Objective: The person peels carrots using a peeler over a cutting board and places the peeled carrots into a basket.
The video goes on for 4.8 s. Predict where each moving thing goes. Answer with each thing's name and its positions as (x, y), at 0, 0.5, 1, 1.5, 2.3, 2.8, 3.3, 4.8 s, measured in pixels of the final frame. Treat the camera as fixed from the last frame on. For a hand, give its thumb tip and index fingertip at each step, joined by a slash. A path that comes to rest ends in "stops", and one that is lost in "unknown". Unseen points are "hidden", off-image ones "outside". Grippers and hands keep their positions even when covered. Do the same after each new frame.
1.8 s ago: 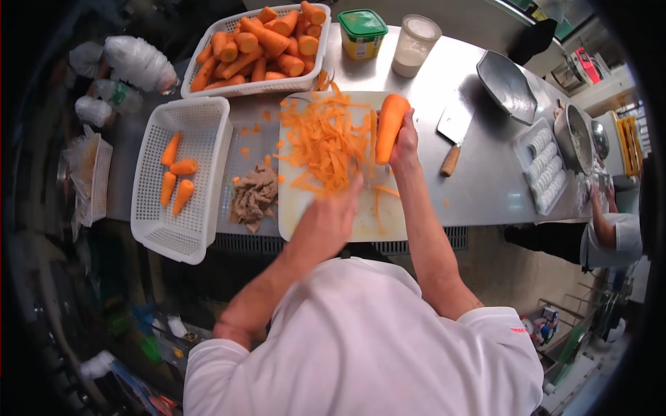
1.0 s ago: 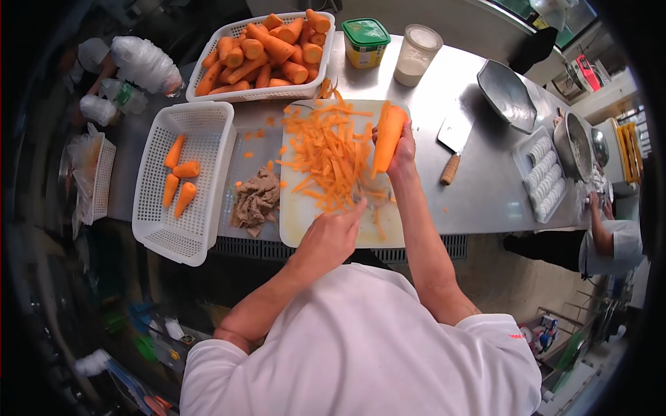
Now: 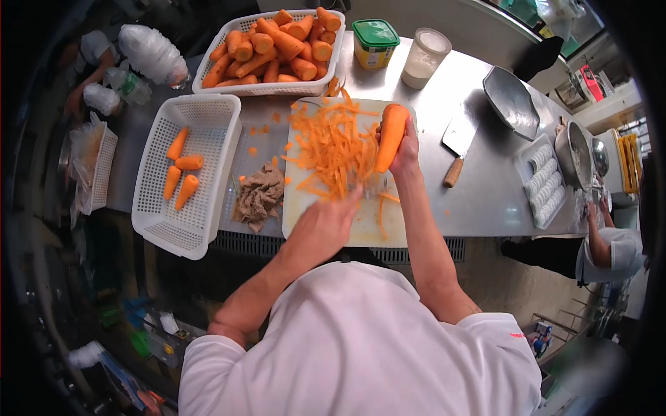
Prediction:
metal Y-peeler: (366, 182) (356, 191) (337, 153) (314, 152) (331, 117) (337, 120) (338, 118) (355, 141)
large thick carrot: (390, 136) (395, 131) (394, 137) (379, 139) (357, 148) (368, 133) (366, 136) (373, 131)
left hand: (352, 199)/(358, 175) (343, 217)/(350, 194) (327, 183)/(331, 158) (308, 181)/(307, 157) (329, 148)/(324, 130) (336, 155)/(332, 135) (337, 151)/(333, 131) (350, 168)/(347, 148)
right hand: (411, 117)/(389, 112) (418, 117)/(397, 107) (416, 115)/(386, 112) (394, 115)/(363, 117) (371, 116)/(346, 121) (391, 107)/(367, 109) (390, 110)/(365, 110) (397, 110)/(367, 109)

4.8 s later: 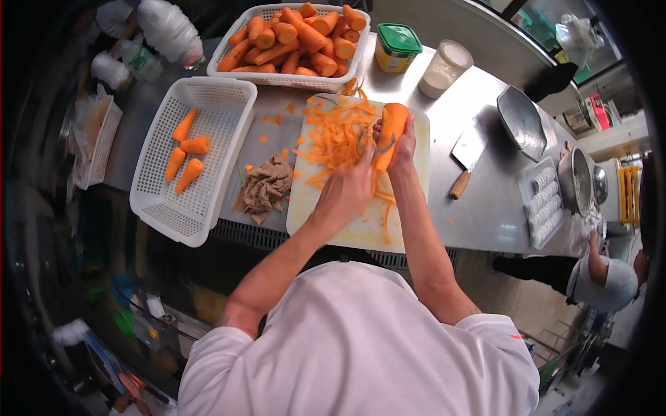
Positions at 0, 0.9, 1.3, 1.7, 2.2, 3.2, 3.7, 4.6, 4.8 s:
metal Y-peeler: (375, 144) (351, 148) (336, 129) (358, 154) (331, 127) (358, 151) (326, 124) (358, 155) (335, 134)
large thick carrot: (389, 135) (371, 183) (375, 179) (370, 179) (381, 185) (370, 181) (378, 178) (370, 186) (367, 184)
left hand: (368, 170)/(366, 150) (334, 98)/(336, 104) (320, 91)/(323, 102) (336, 97)/(337, 108) (308, 89)/(310, 99) (332, 95)/(330, 105) (301, 88)/(302, 99) (327, 96)/(328, 107) (315, 93)/(316, 104)
right hand: (415, 118)/(386, 113) (361, 194)/(362, 160) (372, 198)/(379, 160) (374, 195)/(378, 158) (374, 192)/(383, 164) (377, 201)/(383, 164) (383, 205)/(388, 165) (361, 204)/(361, 178) (364, 205)/(366, 172)

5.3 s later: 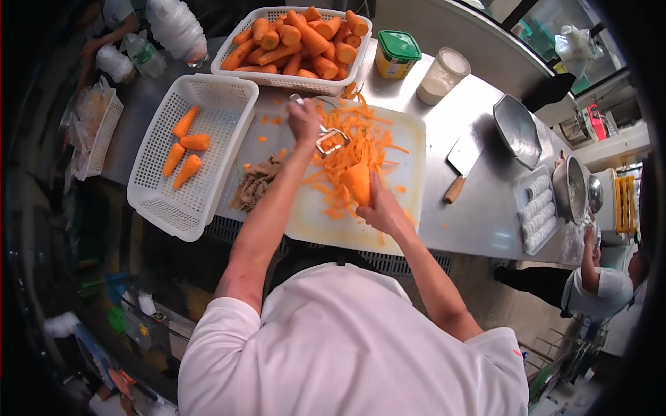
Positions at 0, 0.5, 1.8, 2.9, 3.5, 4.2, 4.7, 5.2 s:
metal Y-peeler: (329, 137) (333, 134) (292, 190) (301, 172) (370, 137) (377, 184) (376, 156) (383, 123)
large thick carrot: (358, 185) (368, 188) (226, 133) (217, 131) stops
short tapered carrot: hidden hidden hidden (388, 87) (396, 135) (397, 137) (396, 144) (390, 150)
left hand: (316, 97)/(314, 106) (311, 90)/(312, 101) (261, 160)/(262, 167) (296, 192)/(294, 172) (368, 166)/(368, 145) (365, 188)/(367, 171) (364, 178)/(367, 163) (374, 153)/(376, 134)
right hand: (362, 207)/(369, 173) (363, 195)/(369, 169) (238, 144)/(233, 122) (401, 64)/(381, 66) (421, 119)/(395, 118) (421, 127)/(395, 120) (419, 131)/(395, 127) (414, 129)/(388, 126)

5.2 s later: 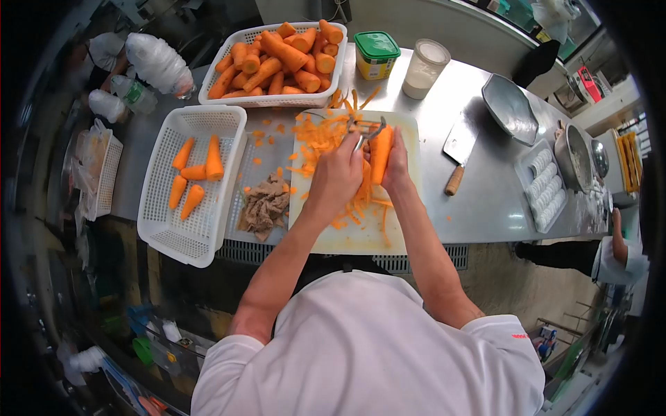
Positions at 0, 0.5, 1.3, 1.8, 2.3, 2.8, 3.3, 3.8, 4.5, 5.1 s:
metal Y-peeler: (365, 129) (371, 145) (366, 148) (367, 197) (357, 142) (358, 131) (362, 159) (367, 201) (329, 157) (350, 171)
short tapered carrot: (381, 153) (380, 147) (378, 146) (389, 148) (379, 150) (374, 152) (380, 144) (392, 140) (355, 184) (357, 184)
left hand: (361, 160)/(361, 141) (365, 171)/(364, 157) (362, 174)/(361, 158) (355, 199)/(355, 185) (352, 169)/(351, 156) (357, 158)/(355, 144) (360, 181)/(358, 166) (353, 208)/(354, 189) (299, 113)/(305, 121) (325, 117)/(326, 128)
right hand: (402, 128)/(375, 129) (403, 128)/(378, 128) (401, 128)/(376, 127) (408, 128)/(382, 128) (403, 129)/(375, 129) (398, 127)/(372, 128) (404, 124)/(375, 122) (413, 127)/(383, 123) (348, 196)/(348, 182) (358, 207)/(355, 179)

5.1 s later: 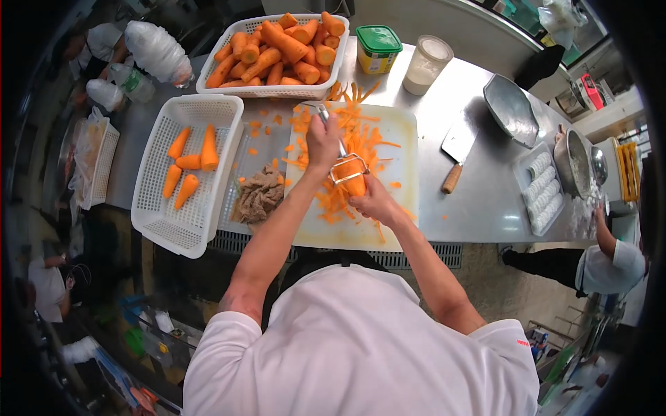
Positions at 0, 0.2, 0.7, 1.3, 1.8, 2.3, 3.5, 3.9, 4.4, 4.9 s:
metal Y-peeler: (346, 164) (336, 152) (327, 136) (344, 141) (348, 147) (340, 154) (321, 149) (306, 149) (293, 193) (292, 205)
short tapered carrot: (353, 178) (354, 179) (368, 185) (364, 184) (364, 186) (357, 183) (349, 177) (344, 179) (230, 135) (202, 134)
left hand: (322, 109)/(323, 120) (319, 107)/(320, 118) (313, 100)/(311, 110) (337, 105)/(336, 114) (335, 106)/(331, 116) (318, 114)/(318, 125) (296, 112)/(298, 122) (281, 118)/(283, 129) (267, 165)/(269, 168) (278, 215)/(273, 210)
right hand: (353, 201)/(351, 173) (355, 197)/(357, 166) (367, 199)/(374, 168) (363, 199)/(370, 171) (368, 199)/(376, 178) (352, 200)/(360, 170) (348, 191)/(355, 162) (345, 197)/(343, 168) (217, 141)/(223, 127) (239, 67)/(239, 51)

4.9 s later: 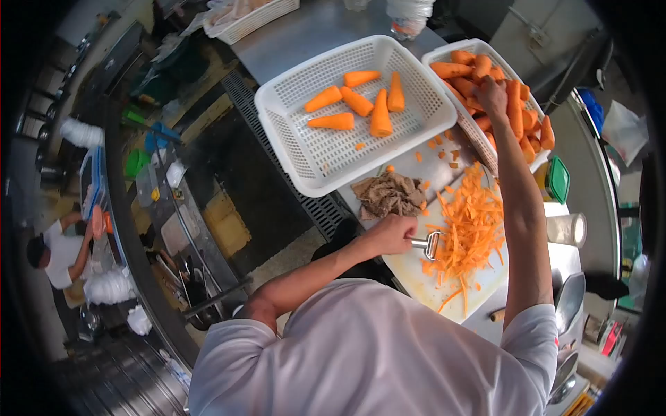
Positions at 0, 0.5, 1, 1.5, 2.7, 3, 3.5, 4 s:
metal Y-peeler: (428, 244) (442, 212) (515, 268) (510, 278) (515, 249) (511, 249) (516, 240) (517, 240)
medium blunt carrot: hidden (530, 186) (506, 261) (512, 267) (494, 256) (502, 258) (495, 253) (494, 255)
left hand: (411, 239)/(410, 231) (424, 234)/(428, 220) (496, 279)/(508, 267) (494, 284)/(503, 272) (492, 264)/(498, 251) (490, 264)/(497, 251) (496, 255)/(502, 242) (500, 251)/(505, 240)
right hand: (473, 89)/(482, 77) (551, 178)/(547, 169) (530, 264)/(522, 249) (533, 273)/(524, 257) (525, 258)/(512, 242) (528, 261)/(513, 244) (523, 255)/(510, 238) (525, 253)/(511, 237)

